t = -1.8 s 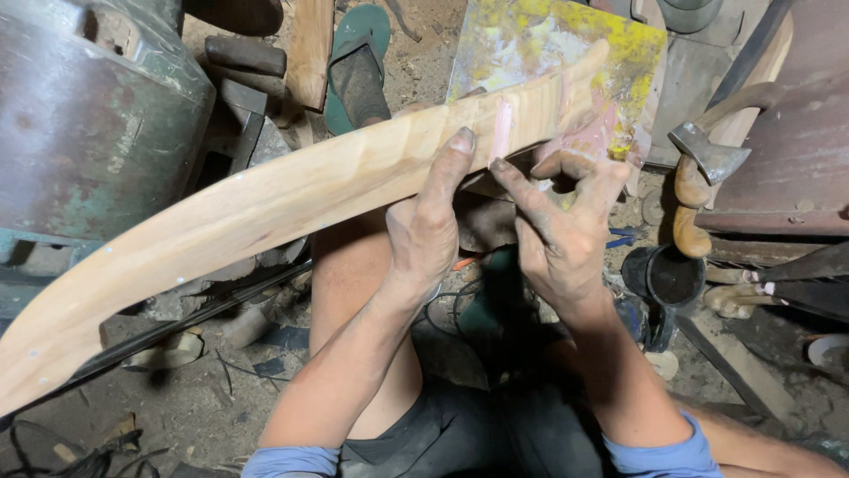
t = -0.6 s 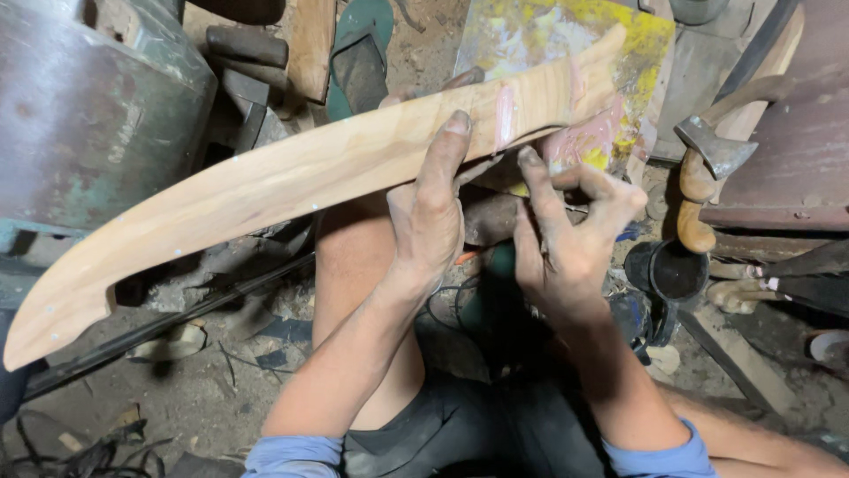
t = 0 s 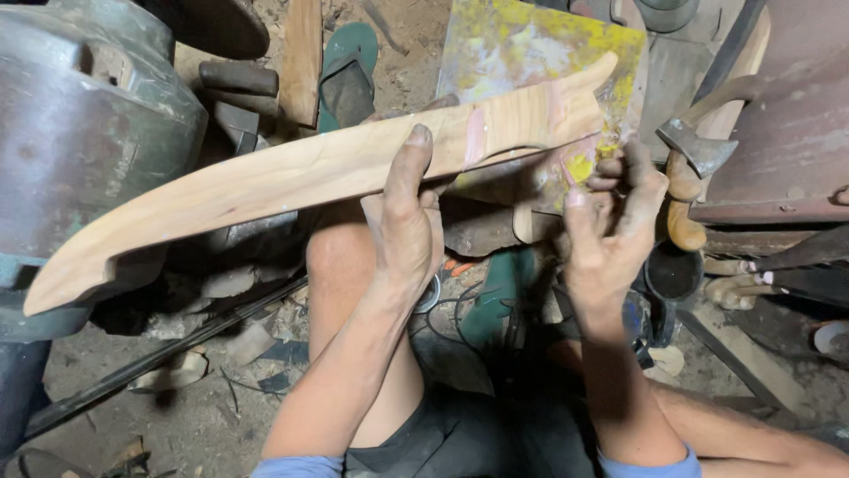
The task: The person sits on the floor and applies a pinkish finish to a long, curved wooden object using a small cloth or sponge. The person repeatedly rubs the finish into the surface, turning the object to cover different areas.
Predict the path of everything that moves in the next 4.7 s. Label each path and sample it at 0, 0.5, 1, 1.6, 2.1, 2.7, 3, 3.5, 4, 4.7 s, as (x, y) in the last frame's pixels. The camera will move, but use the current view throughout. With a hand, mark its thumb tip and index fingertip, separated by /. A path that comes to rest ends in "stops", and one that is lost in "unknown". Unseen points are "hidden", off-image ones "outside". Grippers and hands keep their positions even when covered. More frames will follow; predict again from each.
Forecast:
carved wooden sheath with pink filler bands: (318, 170) (430, 179) (485, 196) (485, 192) (553, 232) (605, 232) (633, 243) (648, 254) (615, 231) (608, 219)
left hand: (417, 139)/(399, 107) (499, 183)/(492, 128) (514, 223)/(521, 202) (544, 237)/(556, 186) (463, 206)/(501, 198) (557, 239)/(586, 218) (553, 250)/(596, 237) (557, 256)/(599, 255) (548, 251)/(596, 237) (538, 244)/(583, 232)
right hand: (571, 193)/(628, 145) (660, 181)/(726, 124) (713, 174)/(769, 117) (676, 175)/(704, 132) (624, 146)/(644, 116) (844, 148)/outside outside outside (815, 261)/(843, 237) (811, 247)/outside

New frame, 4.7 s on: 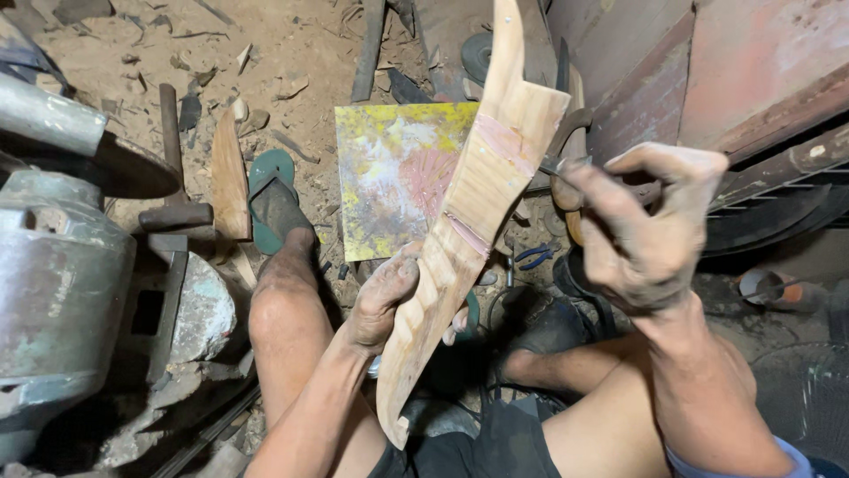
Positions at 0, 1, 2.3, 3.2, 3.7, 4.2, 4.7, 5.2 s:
carved wooden sheath with pink filler bands: (462, 232) (468, 242) (415, 231) (375, 231) (394, 219) (397, 235) (392, 232) (384, 235)
left hand: (407, 269)/(457, 250) (419, 269)/(464, 252) (395, 249)/(425, 227) (353, 233)/(393, 218) (374, 238)/(408, 225) (380, 242)/(407, 243) (375, 243)/(405, 241) (368, 245)/(406, 235)
right hand: (590, 202)/(575, 166) (582, 209)/(552, 188) (522, 206)/(516, 181) (467, 234)/(454, 217) (442, 221)/(426, 194) (428, 224)/(398, 196) (442, 224)/(415, 198) (437, 242)/(401, 215)

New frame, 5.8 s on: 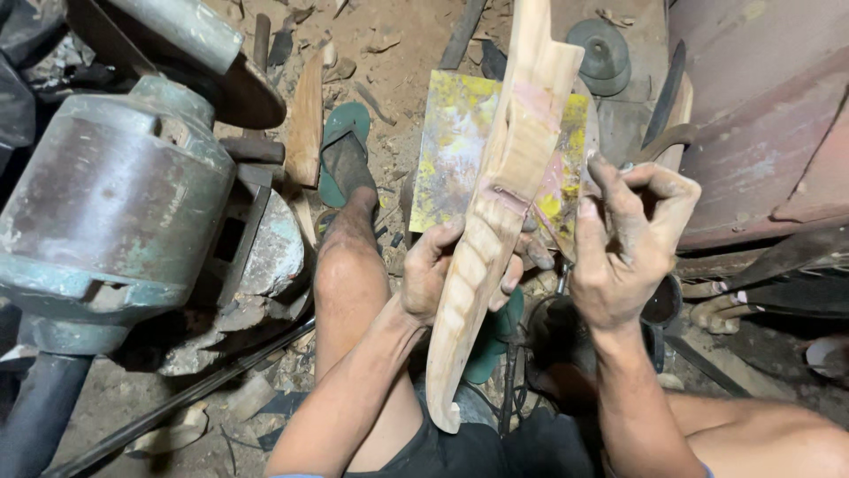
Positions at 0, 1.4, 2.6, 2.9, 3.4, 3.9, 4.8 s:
carved wooden sheath with pink filler bands: (501, 206) (502, 208) (500, 224) (487, 227) (462, 224) (435, 215) (434, 149)
left hand: (454, 216)/(524, 237) (499, 211)/(498, 187) (462, 192)/(503, 173) (441, 188)/(488, 181) (404, 176)/(429, 176) (387, 169)/(401, 163) (448, 187)/(458, 163)
right hand: (586, 203)/(593, 165) (702, 208)/(722, 170) (621, 255)/(625, 222) (611, 261)/(616, 228) (581, 290)/(584, 248) (530, 322)/(538, 260) (521, 341)/(547, 252)

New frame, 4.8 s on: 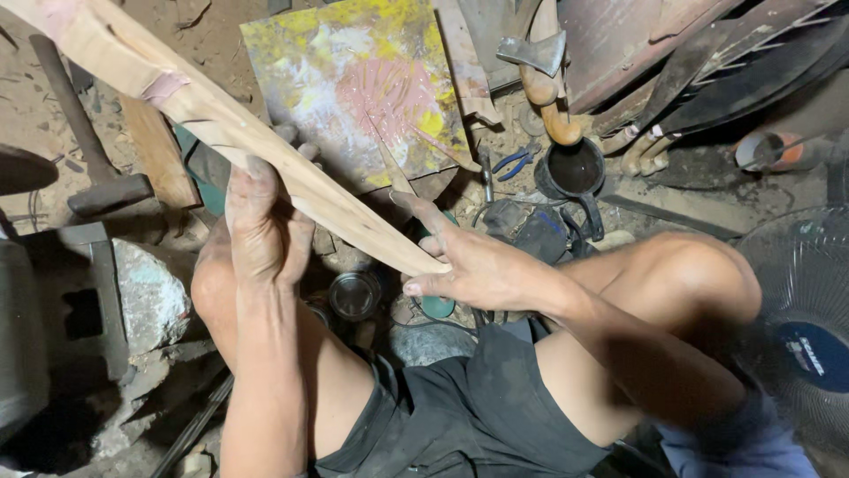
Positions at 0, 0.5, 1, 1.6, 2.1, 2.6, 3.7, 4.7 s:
carved wooden sheath with pink filler bands: (225, 129) (425, 31) outside outside outside stops
long smooth wood-grain sheath: hidden hidden hidden hidden hidden hidden (734, 353) (444, 28)
left hand: (255, 165)/(266, 133) (316, 169)/(301, 145) (201, 219)/(206, 216) (152, 224)/(165, 223) (161, 208)/(176, 207) (228, 184)/(231, 189) (420, 117)/(420, 125) (316, 73)/(387, 59)
right hand: (409, 288)/(404, 188) (501, 148)/(513, 63) (500, 59)/outside outside (503, 58)/(520, 22) (599, 74)/(609, 36) (636, 306)/(648, 304) (463, 234)/(563, 72)

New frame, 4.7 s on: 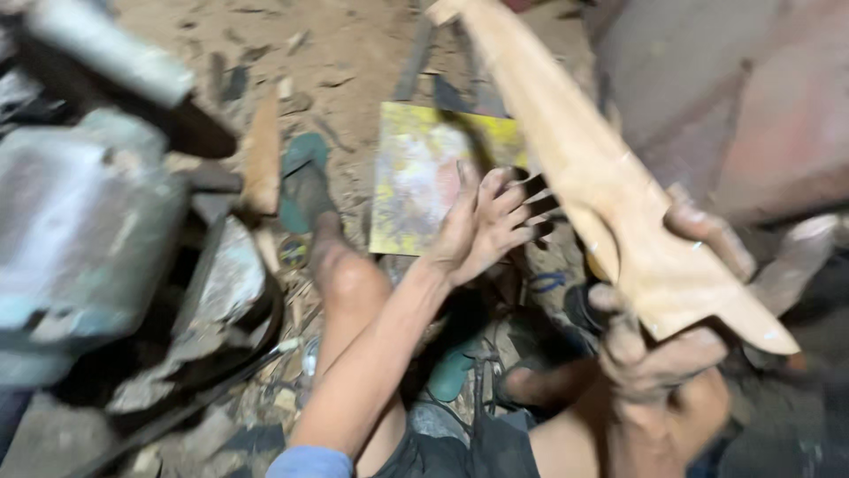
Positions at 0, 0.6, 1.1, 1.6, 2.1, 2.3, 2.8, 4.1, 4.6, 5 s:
long smooth wood-grain sheath: (597, 179) (415, 163) (444, 137) (482, 191) (479, 188) (482, 204) (485, 235) (473, 220) stops
left hand: (463, 165)/(524, 175) (355, 153)/(438, 135) (405, 166)/(483, 162) (405, 161)/(452, 153) (406, 164)/(455, 147) (436, 171)/(452, 143) (454, 180)/(451, 146) (415, 167)/(475, 160) (416, 166)/(474, 160) (436, 171)/(475, 156)
right hand: (559, 334)/(680, 241) (490, 332)/(547, 232) (451, 328)/(518, 239) (547, 267)/(486, 260) (539, 269)/(482, 269) (539, 267)/(483, 272) (537, 272)/(483, 272) (545, 272)/(494, 255) (543, 273)/(503, 251) (550, 269)/(507, 250)

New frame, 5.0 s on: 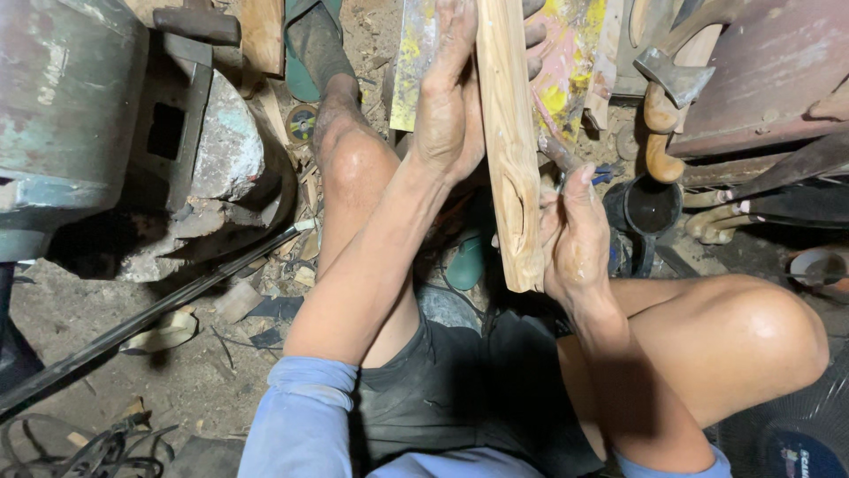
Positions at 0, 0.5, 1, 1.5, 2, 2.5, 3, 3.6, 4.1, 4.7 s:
long smooth wood-grain sheath: (505, 93) (499, 92) outside (254, 113) (211, 125) (212, 125) (207, 126) (201, 130) (198, 133) (205, 128)
left hand: (460, 16)/outside (483, 22)/outside (514, 103)/(516, 97) (382, 59)/(351, 28) (369, 55)/(334, 20) (382, 58)/(380, 44) (404, 63)/(410, 58) (398, 63)/(393, 52) (395, 65)/(402, 52) (401, 74)/(412, 64)
right hand: (593, 169)/(537, 144) (567, 173)/(540, 149) (649, 109)/(654, 91) (529, 118)/(523, 91) (520, 121)/(514, 102) (562, 90)/(561, 53) (492, 124)/(468, 59) (493, 139)/(464, 67) (494, 134)/(454, 73) (500, 137)/(465, 87)

